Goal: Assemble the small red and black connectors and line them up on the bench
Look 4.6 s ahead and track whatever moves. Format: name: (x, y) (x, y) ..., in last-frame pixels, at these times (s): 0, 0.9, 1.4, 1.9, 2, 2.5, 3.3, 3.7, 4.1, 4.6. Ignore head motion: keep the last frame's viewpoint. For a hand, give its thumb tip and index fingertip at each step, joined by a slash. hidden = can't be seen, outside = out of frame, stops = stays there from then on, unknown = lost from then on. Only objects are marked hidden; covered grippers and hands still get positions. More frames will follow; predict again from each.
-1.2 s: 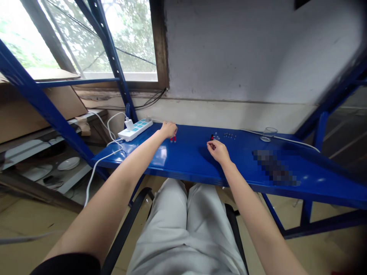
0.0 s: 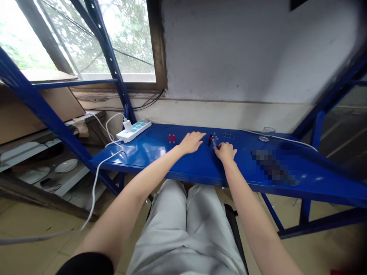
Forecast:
small black connector: (209, 142) (201, 141) (200, 142) (201, 141) (201, 141) (207, 143) (206, 143) (184, 135) (178, 138) (177, 139)
left hand: (201, 141)/(205, 134) (202, 142)/(202, 142) (201, 143)/(201, 142) (200, 142)/(201, 141) (200, 141)/(201, 141) (206, 146)/(209, 138) (204, 140)/(204, 141) (182, 131)/(184, 132) (177, 134)/(179, 135) (176, 134)/(177, 136)
right hand: (215, 147)/(218, 147) (214, 146)/(216, 146) (213, 147)/(214, 148) (212, 148)/(212, 149) (212, 148)/(212, 149) (211, 147)/(212, 148) (207, 145)/(208, 146) stops

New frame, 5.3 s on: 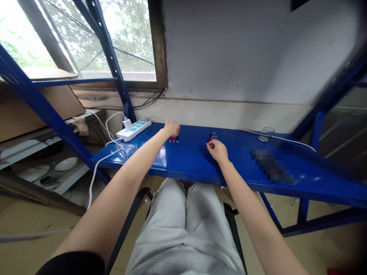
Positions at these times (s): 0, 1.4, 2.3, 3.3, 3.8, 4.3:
small red connector: (210, 139) (209, 140) (199, 139) (201, 138) (205, 140) (189, 136)
left hand: (176, 134)/(177, 135) (207, 140)/(209, 141) (196, 140)/(196, 140) (198, 142)/(200, 134) (201, 139)/(202, 138) (188, 133)/(189, 133)

